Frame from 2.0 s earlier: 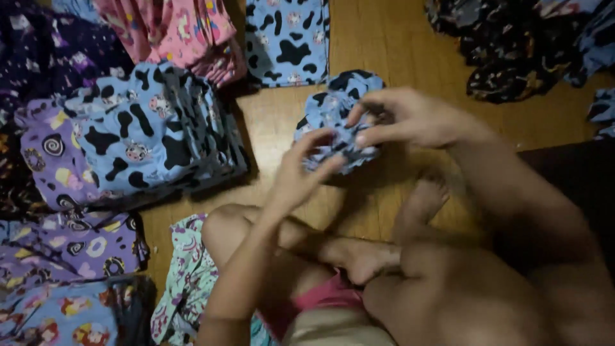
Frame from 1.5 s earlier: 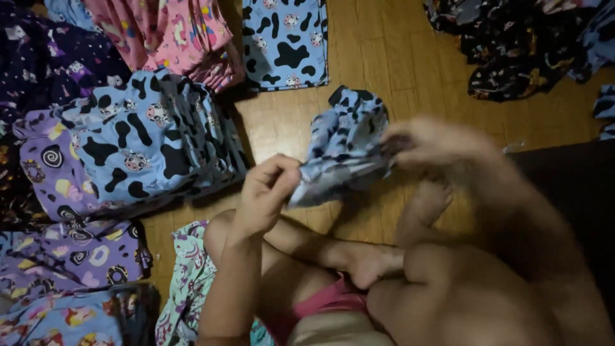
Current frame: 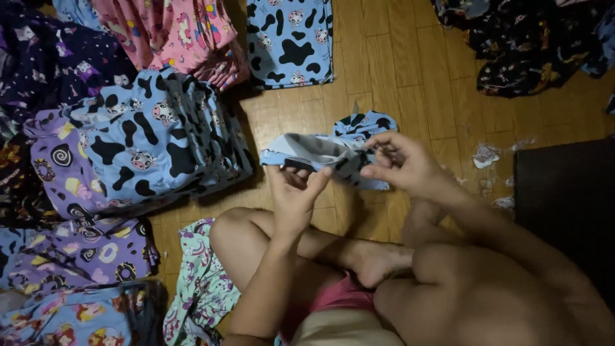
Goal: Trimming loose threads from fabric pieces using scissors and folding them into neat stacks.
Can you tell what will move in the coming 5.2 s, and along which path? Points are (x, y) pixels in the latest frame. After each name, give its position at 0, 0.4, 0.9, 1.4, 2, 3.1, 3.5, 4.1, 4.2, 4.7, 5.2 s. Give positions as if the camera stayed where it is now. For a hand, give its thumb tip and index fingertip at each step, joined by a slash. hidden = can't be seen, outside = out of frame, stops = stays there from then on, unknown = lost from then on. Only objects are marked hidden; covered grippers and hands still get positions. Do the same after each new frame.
blue cow-print shirt: (336, 154) (338, 151) (338, 151) (337, 151) (333, 149) (337, 150) (336, 150) (336, 148) (336, 148) (340, 148) (351, 148)
small dark thread snips: (381, 156) (370, 170) (368, 171) (373, 171) (375, 170) (372, 172) (378, 174) (383, 165) (380, 169) (376, 168) (378, 178)
left hand: (331, 174)/(293, 154) (342, 182)/(299, 155) (345, 184)/(304, 153) (352, 181)/(313, 168) (333, 174)/(292, 162) (350, 185)/(304, 155) (358, 182)/(310, 153) (343, 176)/(284, 145) (344, 176)/(287, 146) (349, 180)/(307, 155) (335, 162)/(308, 135)
right hand: (367, 174)/(368, 145) (358, 185)/(358, 160) (354, 187)/(358, 167) (356, 186)/(357, 164) (361, 185)/(360, 160) (356, 183)/(360, 165) (361, 187)/(370, 172) (368, 182)/(368, 153) (367, 182)/(369, 158) (363, 176)/(367, 160) (366, 185)/(368, 178)

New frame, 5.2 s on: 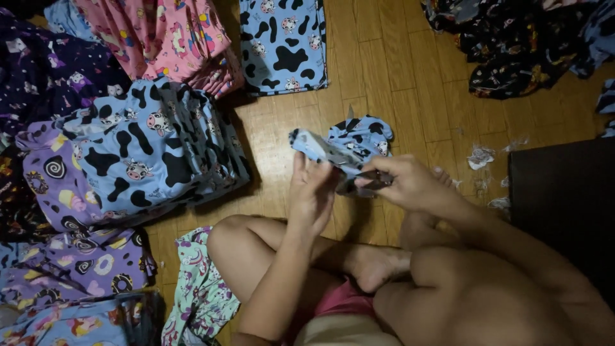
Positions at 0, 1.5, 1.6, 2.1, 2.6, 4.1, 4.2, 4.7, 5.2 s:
small dark thread snips: (373, 178) (373, 167) (371, 175) (376, 177) (371, 169) (374, 165) (371, 169) (374, 169) (380, 166)
left hand: (331, 163)/(303, 136) (350, 176)/(304, 143) (344, 173)/(303, 144) (330, 167)/(299, 148) (338, 168)/(297, 148) (352, 173)/(308, 145) (349, 173)/(306, 145) (358, 179)/(332, 156) (360, 177)/(336, 154)
right hand: (362, 185)/(363, 179) (358, 182)/(361, 161) (356, 190)/(361, 168) (363, 188)/(367, 181) (363, 182)/(362, 166) (364, 174)/(365, 162) (361, 179)/(362, 162) (363, 178)/(367, 163) (366, 172)/(371, 164)

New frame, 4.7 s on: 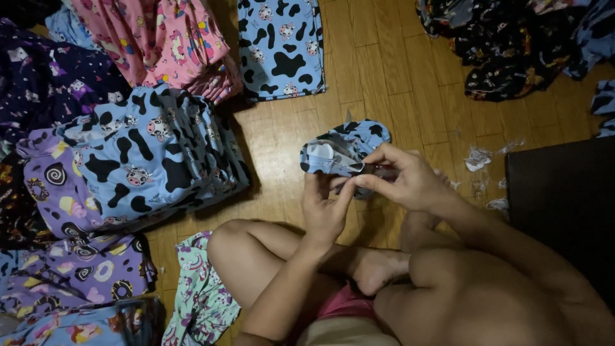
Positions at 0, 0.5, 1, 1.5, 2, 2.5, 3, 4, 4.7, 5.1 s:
left hand: (357, 182)/(331, 159) (358, 179)/(335, 156) (348, 173)/(326, 151) (348, 175)/(327, 158) (356, 179)/(335, 157) (332, 168)/(295, 145) (338, 170)/(292, 149) (350, 176)/(302, 150) (346, 177)/(300, 151) (354, 179)/(313, 151)
right hand: (361, 181)/(366, 165) (365, 175)/(369, 166) (363, 176)/(367, 168) (362, 183)/(365, 168) (364, 180)/(368, 168) (365, 169)/(364, 149) (363, 177)/(362, 163) stops

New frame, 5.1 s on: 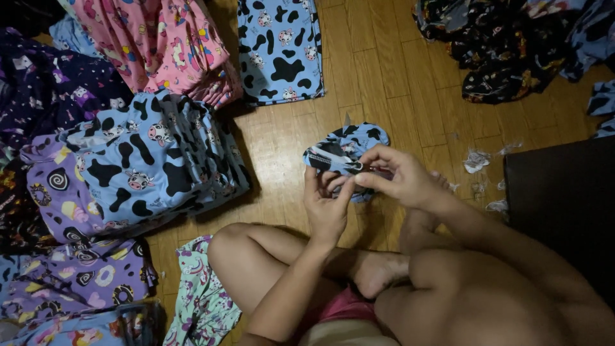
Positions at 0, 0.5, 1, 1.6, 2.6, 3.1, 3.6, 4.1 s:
left hand: (353, 182)/(311, 154) (334, 168)/(307, 146) (339, 174)/(272, 153) (346, 177)/(306, 152) (351, 174)/(316, 151) (341, 171)/(318, 152) (352, 174)/(332, 155) (354, 173)/(335, 154)

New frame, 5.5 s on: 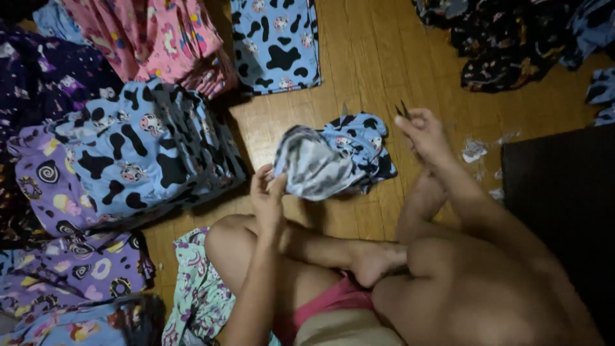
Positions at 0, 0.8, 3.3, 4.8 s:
blue cow-print shirt: (334, 158) (346, 153) (338, 137) (342, 132)
small dark thread snips: (406, 116) (449, 108) hidden (455, 163)
left hand: (284, 174)/(271, 166) (251, 189)/(253, 185) (295, 254)/(301, 242) (241, 115)/(246, 115)
right hand: (399, 122)/(409, 116) (428, 115)/(428, 114) unknown

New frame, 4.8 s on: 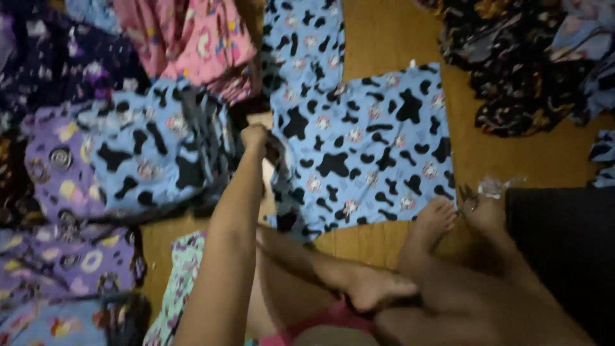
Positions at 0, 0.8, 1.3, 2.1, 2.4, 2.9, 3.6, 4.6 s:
blue cow-print shirt: (357, 154) (354, 145) (348, 140) (359, 150) (360, 167) (369, 164) stops
small dark thread snips: (468, 197) (468, 193) (465, 189) (472, 192) (470, 192) (474, 185) (469, 198) (470, 198)
left hand: (260, 127)/(265, 127) (274, 97)/(270, 94) (268, 71)/(266, 72) (307, 206)/(306, 202) (312, 132)/(304, 137) (373, 92)/(369, 87) (315, 99)/(315, 90) (309, 83)/(312, 72)
right hand: (467, 202)/(473, 199) (466, 207)/(472, 192) (468, 208)/(477, 198) (468, 210)/(468, 203) (469, 209)/(467, 202) (479, 208)/(473, 202) (476, 223)/(473, 216) (476, 224)/(474, 218)

